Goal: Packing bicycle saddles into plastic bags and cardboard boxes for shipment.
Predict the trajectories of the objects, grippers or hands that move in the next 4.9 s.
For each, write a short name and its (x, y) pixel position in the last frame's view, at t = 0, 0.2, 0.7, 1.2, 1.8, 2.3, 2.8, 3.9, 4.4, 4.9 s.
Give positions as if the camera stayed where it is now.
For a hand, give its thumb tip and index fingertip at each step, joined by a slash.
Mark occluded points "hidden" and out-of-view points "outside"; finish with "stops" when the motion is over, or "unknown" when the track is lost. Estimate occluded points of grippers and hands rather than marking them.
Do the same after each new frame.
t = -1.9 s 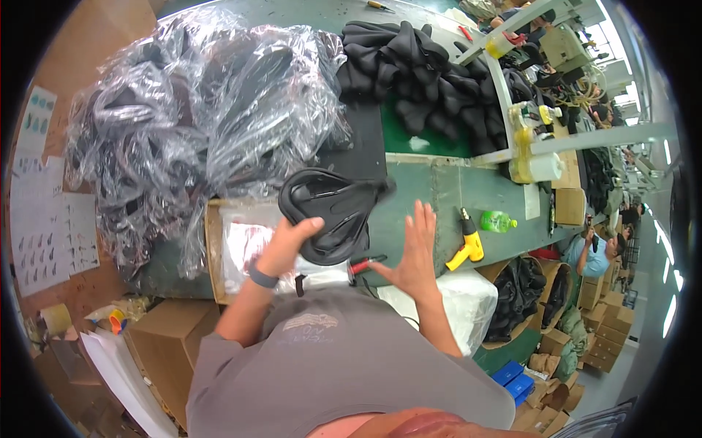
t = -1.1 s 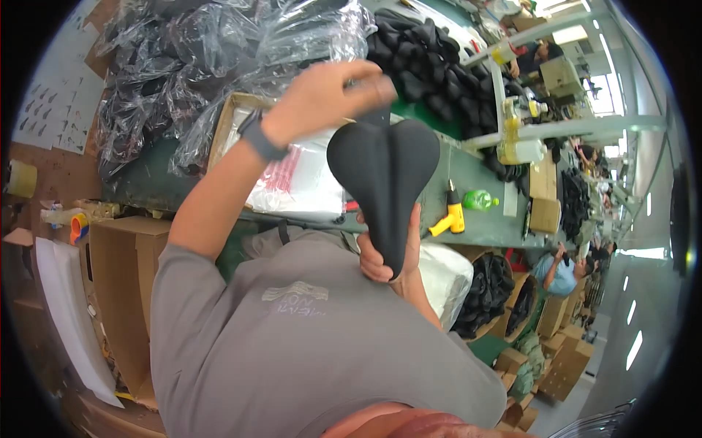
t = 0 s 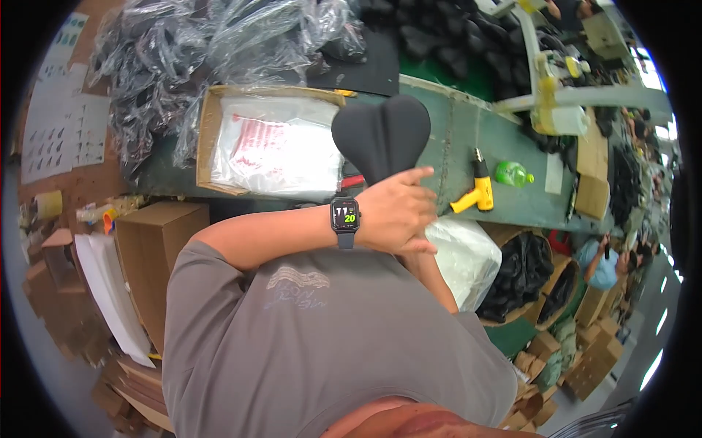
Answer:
black bicycle saddle: (382, 140) (406, 165) (407, 168) (288, 115) (157, 158) (162, 132) hidden hidden hidden hidden
clear plastic bag with red print: (276, 145) (276, 145) (275, 145) (229, 149) (153, 159) (164, 135) hidden hidden hidden hidden
black bicycle saddle: hidden hidden hidden hidden hidden (417, 39) (427, 37) (374, 158) (355, 169) (365, 166)
dark gray wiping pad: hidden hidden (356, 143) (356, 143) (356, 143) (356, 143) (356, 143) (374, 154) (376, 143) (414, 146)
left hand: (423, 243)/(433, 214) (368, 87)/(363, 83) (302, 157)/(302, 159) (183, 172)/(187, 168) (177, 175)/(183, 168) (158, 142)/(161, 146) (345, 83)/(339, 41) (350, 157)/(358, 171) (343, 172)/(354, 190) (349, 168)/(359, 183)
right hand: (435, 218)/(414, 189) (447, 185)/(389, 203) (395, 209)/(409, 186) (296, 143)/(286, 148) (182, 205)/(171, 168) (395, 60)/(426, 51) (432, 47)/(454, 44) (363, 164)/(369, 157) (365, 157)/(368, 156) (402, 155)/(404, 158)

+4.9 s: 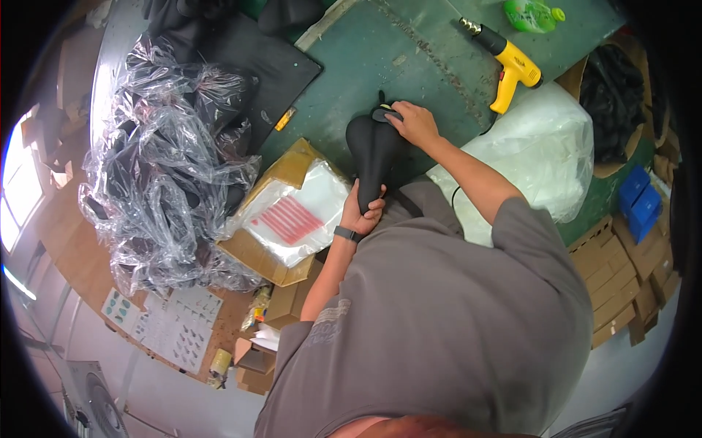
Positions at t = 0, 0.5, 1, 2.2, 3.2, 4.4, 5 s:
black bicycle saddle: (372, 153) (351, 150) (327, 169) (396, 144) (372, 147) (334, 316) (333, 216)
dark gray wiping pad: (386, 114) (405, 97) stops
black scissors: hidden hidden (378, 128) (408, 121) (408, 84) hidden (393, 115)
left hand: (359, 177)/(379, 184) (334, 179)/(362, 183) (315, 213)/(351, 210) (395, 167)/(418, 167) (360, 177)/(385, 177) (248, 202)/(258, 200) (311, 211)/(314, 203)
right hand: (389, 115)/(396, 112) (406, 98)/(421, 89) (372, 145)/(387, 143) (394, 131)/(409, 125) (391, 78)/(400, 54) (402, 348)/(370, 305) (353, 237)/(349, 213)

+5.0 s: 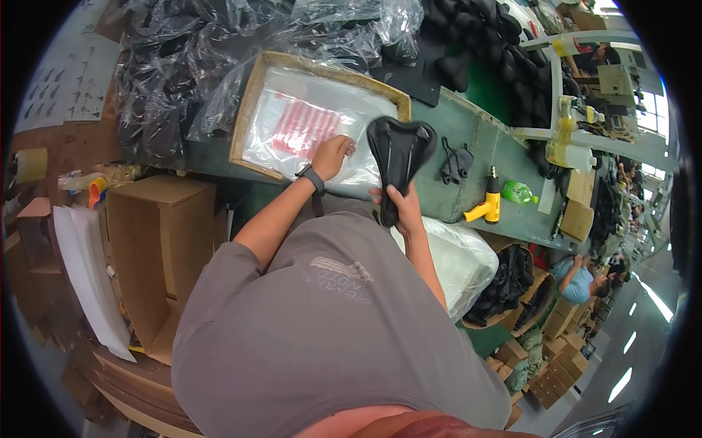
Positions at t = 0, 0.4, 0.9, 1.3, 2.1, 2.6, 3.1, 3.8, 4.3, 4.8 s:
black bicycle saddle: (398, 159) (390, 115) (327, 65) (114, 109) hidden hidden hidden hidden hidden hidden
clear plastic bag with red print: (313, 129) (293, 139) (308, 84) (118, 106) hidden hidden hidden hidden hidden hidden
black bicycle saddle: (453, 71) (453, 71) (453, 71) (453, 71) (479, 136) (442, 148) (496, 194) (345, 140) (338, 145) (146, 72)
clear plastic bag with red print: hidden hidden hidden (318, 121) (318, 121) (318, 121) (316, 133) (299, 131) (273, 124) (143, 72)
left hand: (346, 144)/(352, 144) (230, 150)/(235, 142) (279, 154)/(282, 124) (109, 117)/(111, 116) (469, 138)/(475, 78) (504, 165)/(519, 137) (366, 153)/(357, 148) (336, 153)/(338, 153) (251, 132)/(264, 135) (140, 81)/(153, 72)
right hand: (389, 185)/(393, 172) (395, 155)/(372, 155) (316, 151)/(327, 108) (430, 81)/(457, 66) (538, 83)/(547, 70) (481, 185)/(431, 178) (481, 245)/(458, 201) (361, 167)/(360, 152) (354, 173)/(361, 116) (265, 115)/(259, 67)

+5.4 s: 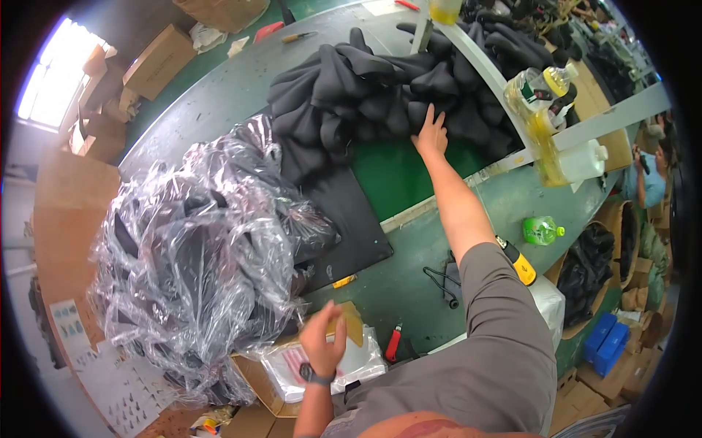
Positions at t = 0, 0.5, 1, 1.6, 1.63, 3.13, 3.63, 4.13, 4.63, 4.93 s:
black bicycle saddle: (422, 115) (453, 171) (453, 171) (453, 171) (453, 171) (453, 171) (453, 171) hidden hidden hidden
black bicycle saddle: (335, 134) (337, 141) (340, 150) (370, 201) (370, 201) hidden hidden hidden hidden hidden
black bicycle saddle: (468, 120) (468, 120) (468, 120) (441, 156) (431, 169) (392, 244) hidden hidden hidden hidden
black bicycle saddle: hidden hidden hidden (485, 107) (485, 107) (441, 169) hidden hidden hidden hidden
black bicycle saddle: (371, 66) (371, 66) (371, 66) (371, 66) (371, 66) (371, 66) (409, 174) (456, 159) stops
black bicycle saddle: hidden hidden hidden hidden hidden hidden (495, 135) (416, 270) hidden hidden
black bicycle saddle: hidden (396, 107) (396, 107) (396, 107) (396, 107) (396, 107) (396, 107) (371, 143) (382, 213) (372, 224)
black bicycle saddle: hidden hidden hidden hidden hidden hidden hidden (478, 93) (473, 99) (444, 120)
left hand: (339, 317)/(329, 303) (342, 158)/(323, 152) (342, 163)/(319, 146) (362, 159)/(352, 129) (368, 149)/(368, 118) (360, 109)/(324, 91) (389, 177)/(369, 183) (397, 133)/(355, 112) (372, 177)/(360, 190) (333, 124)/(309, 118)
right hand: (415, 138)/(432, 107) (469, 141)/(470, 145) (453, 199)/(447, 191) (452, 162)/(445, 164) (439, 185)/(432, 188) (440, 201)/(434, 196) (503, 142)/(488, 146) (455, 290)/(445, 287) (487, 109)/(470, 115) (463, 150)/(452, 146)

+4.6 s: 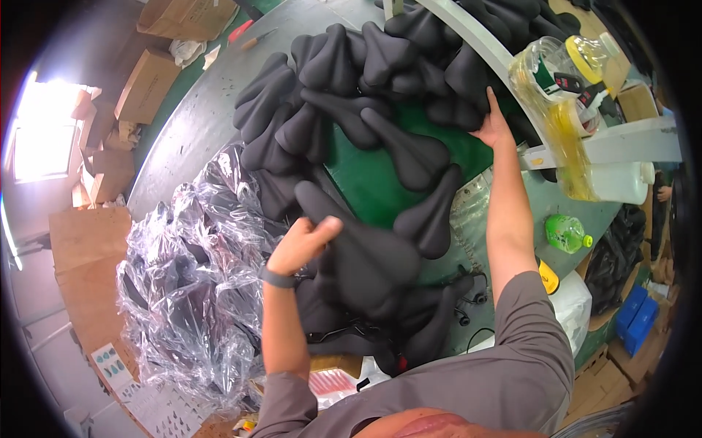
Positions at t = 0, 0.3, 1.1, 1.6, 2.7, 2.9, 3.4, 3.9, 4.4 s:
black bicycle saddle: (469, 79) (429, 124) (380, 261) hidden hidden hidden hidden hidden hidden
black bicycle saddle: (302, 131) (302, 131) (311, 259) (319, 217) hidden hidden hidden hidden hidden
black bicycle saddle: hidden hidden (487, 84) (393, 302) (348, 314) hidden hidden hidden hidden
black bicycle saddle: (349, 115) (349, 115) (349, 115) (352, 146) (357, 163) (357, 163) hidden hidden hidden
black bicycle saddle: hidden hidden (375, 65) (375, 65) (344, 75) (363, 117) (376, 174) stops
black bicycle saddle: hidden hidden hidden hidden (471, 104) (476, 105) (403, 311) (426, 297) hidden
black bicycle saddle: hidden hidden hidden hidden hidden hidden (350, 103) (341, 105) (274, 202)
black bicycle saddle: hidden hidden hidden hidden hidden hidden (478, 86) (468, 86) (360, 269)
left hand: (340, 221)/(335, 229) (292, 155)/(267, 151) (290, 266)/(284, 232) (345, 171)/(327, 130) (359, 110)/(323, 83) (342, 159)/(325, 128) (288, 178)/(269, 152) (335, 113)/(307, 124) (253, 212)/(249, 194)
right hand: (490, 88)/(471, 96) (460, 156)/(449, 148) (510, 76)/(512, 89) (451, 310)/(449, 263) (449, 156)/(480, 128) (459, 89)/(497, 74) (450, 354)/(397, 345) (455, 66)/(486, 68) (417, 255)/(417, 234)

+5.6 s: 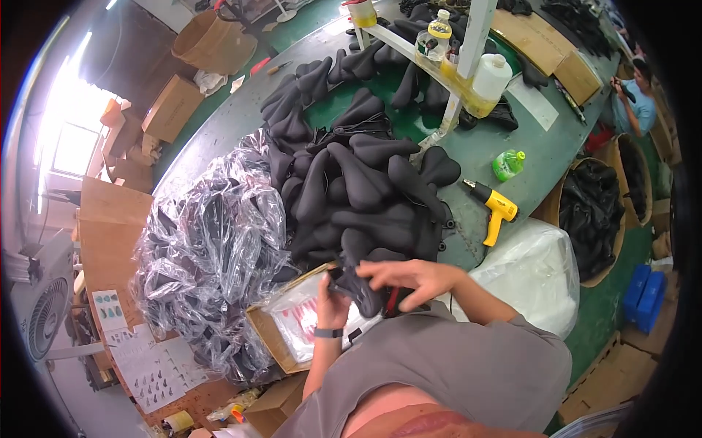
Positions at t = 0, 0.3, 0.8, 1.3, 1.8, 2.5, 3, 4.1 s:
black bicycle saddle: (356, 279) (335, 254) (340, 250) (340, 250) (340, 250) hidden hidden hidden
black bicycle saddle: (499, 115) (499, 115) (475, 131) (445, 126) (326, 160) (326, 160) (326, 160) hidden
black bicycle saddle: (314, 78) (314, 78) (314, 78) (310, 75) (298, 135) (300, 173) (300, 173) hidden
black bicycle saddle: hidden hidden hidden (354, 59) (354, 59) (366, 89) (381, 146) hidden
black bicycle saddle: hidden hidden hidden (285, 92) (285, 92) (286, 106) (309, 115) (338, 297)
left hand: (324, 276)/(331, 266) (312, 264)/(305, 251) (307, 149)/(301, 140) (318, 85)/(292, 77) (283, 127)/(276, 129) (285, 101)/(269, 100) (309, 121)/(307, 109) (297, 305)/(289, 265)
right hand: (404, 300)/(383, 276) (466, 144)/(469, 145) (488, 122)/(488, 125) (476, 173)/(471, 174) (381, 74)/(379, 87) (381, 96)/(374, 103) (391, 175)/(391, 170) (408, 228)/(378, 281)

